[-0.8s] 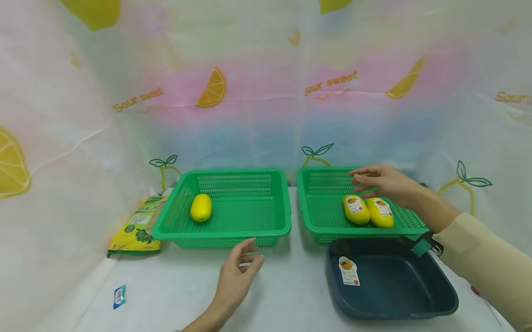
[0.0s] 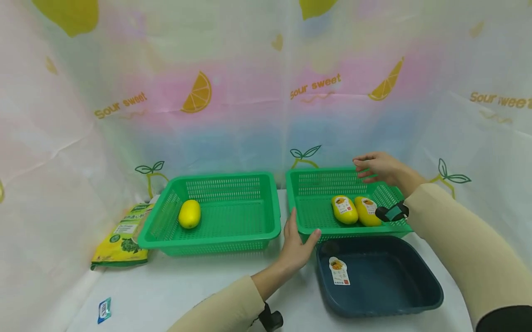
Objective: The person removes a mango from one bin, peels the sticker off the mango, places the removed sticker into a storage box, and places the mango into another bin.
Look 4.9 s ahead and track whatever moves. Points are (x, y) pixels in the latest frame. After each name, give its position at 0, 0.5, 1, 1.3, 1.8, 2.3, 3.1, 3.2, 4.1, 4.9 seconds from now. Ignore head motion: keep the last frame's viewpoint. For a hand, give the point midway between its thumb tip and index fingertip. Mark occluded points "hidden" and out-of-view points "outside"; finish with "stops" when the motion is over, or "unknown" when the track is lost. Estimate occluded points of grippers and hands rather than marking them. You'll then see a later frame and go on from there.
yellow mango: (345, 209) (345, 209) (345, 209) (345, 209) (345, 209) (339, 209) (335, 207) (333, 207) (333, 206) (337, 204)
white fruit label sticker: (343, 205) (343, 205) (343, 205) (343, 205) (343, 205) (334, 205) (331, 202) (330, 201) (331, 201) (335, 198)
right hand: (350, 160) (343, 168) (341, 184) (340, 188) (338, 195) (333, 198) (327, 201) (327, 200) (327, 202) (330, 199)

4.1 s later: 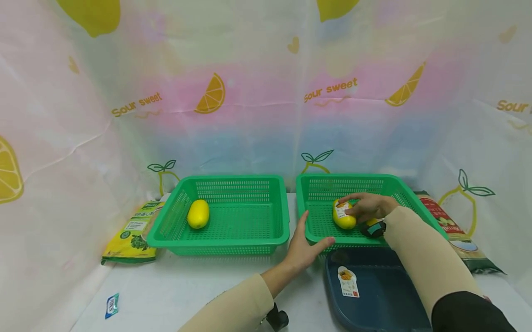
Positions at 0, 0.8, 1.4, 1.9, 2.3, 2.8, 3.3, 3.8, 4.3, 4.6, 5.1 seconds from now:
yellow mango: (344, 214) (348, 211) (353, 207) (356, 200) (358, 204) (348, 219) (324, 247) (289, 289) (272, 299) (268, 298) (267, 298)
white fruit label sticker: (343, 208) (347, 206) (352, 201) (356, 195) (359, 199) (348, 214) (325, 245) (289, 288) (271, 296) (267, 293) (267, 292)
right hand: (338, 209) (341, 205) (347, 199) (352, 194) (352, 198) (345, 213) (321, 241) (284, 282) (265, 294) (262, 292) (262, 289)

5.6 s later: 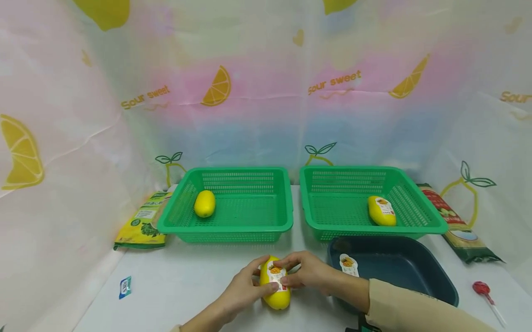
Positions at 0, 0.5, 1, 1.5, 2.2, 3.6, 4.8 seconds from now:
right hand: (272, 276) (274, 275) (275, 268) (277, 269) stops

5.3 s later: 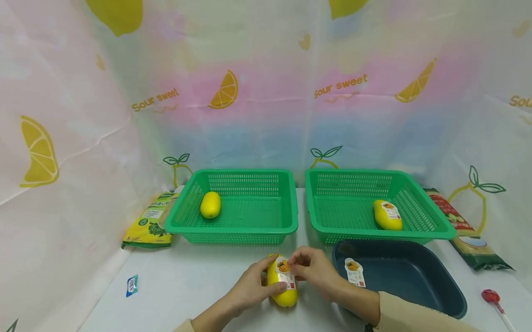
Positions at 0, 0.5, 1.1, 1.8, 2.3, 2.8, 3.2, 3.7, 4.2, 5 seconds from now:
white fruit label sticker: (286, 274) (286, 275) (286, 277) (287, 278) (293, 270) (348, 243) (367, 249) (378, 266) (375, 273) (376, 271)
right hand: (284, 269) (283, 270) (287, 273) (287, 275) (293, 266) (342, 237) (362, 241) (377, 257) (377, 265) (376, 269)

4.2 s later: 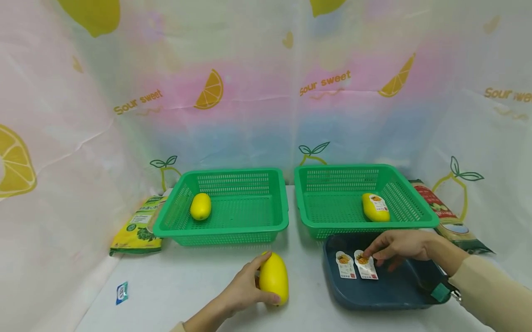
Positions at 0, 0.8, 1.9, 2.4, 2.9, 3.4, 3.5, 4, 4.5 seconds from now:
left hand: (271, 276) (271, 276) (271, 276) (271, 276) (272, 275) (278, 274) (277, 274) (276, 278) (256, 264)
right hand: (366, 258) (366, 261) (366, 268) (358, 266) (366, 261) (364, 253) (357, 250) (306, 272) (287, 270)

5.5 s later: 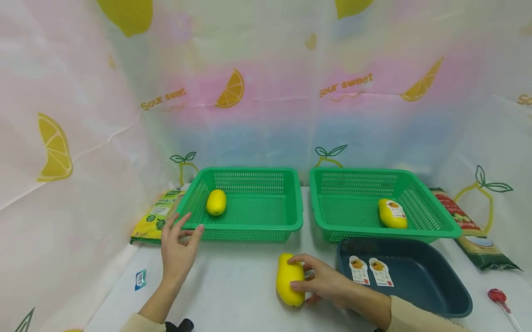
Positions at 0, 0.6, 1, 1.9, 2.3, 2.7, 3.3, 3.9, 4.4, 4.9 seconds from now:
yellow mango: (290, 280) (289, 279) (289, 280) (289, 280) (290, 280) (291, 273) (295, 245) (292, 206) (288, 184) (276, 163)
right hand: (285, 276) (282, 277) (281, 278) (283, 278) (283, 277) (286, 271) (290, 239) (288, 202) (284, 178) (270, 157)

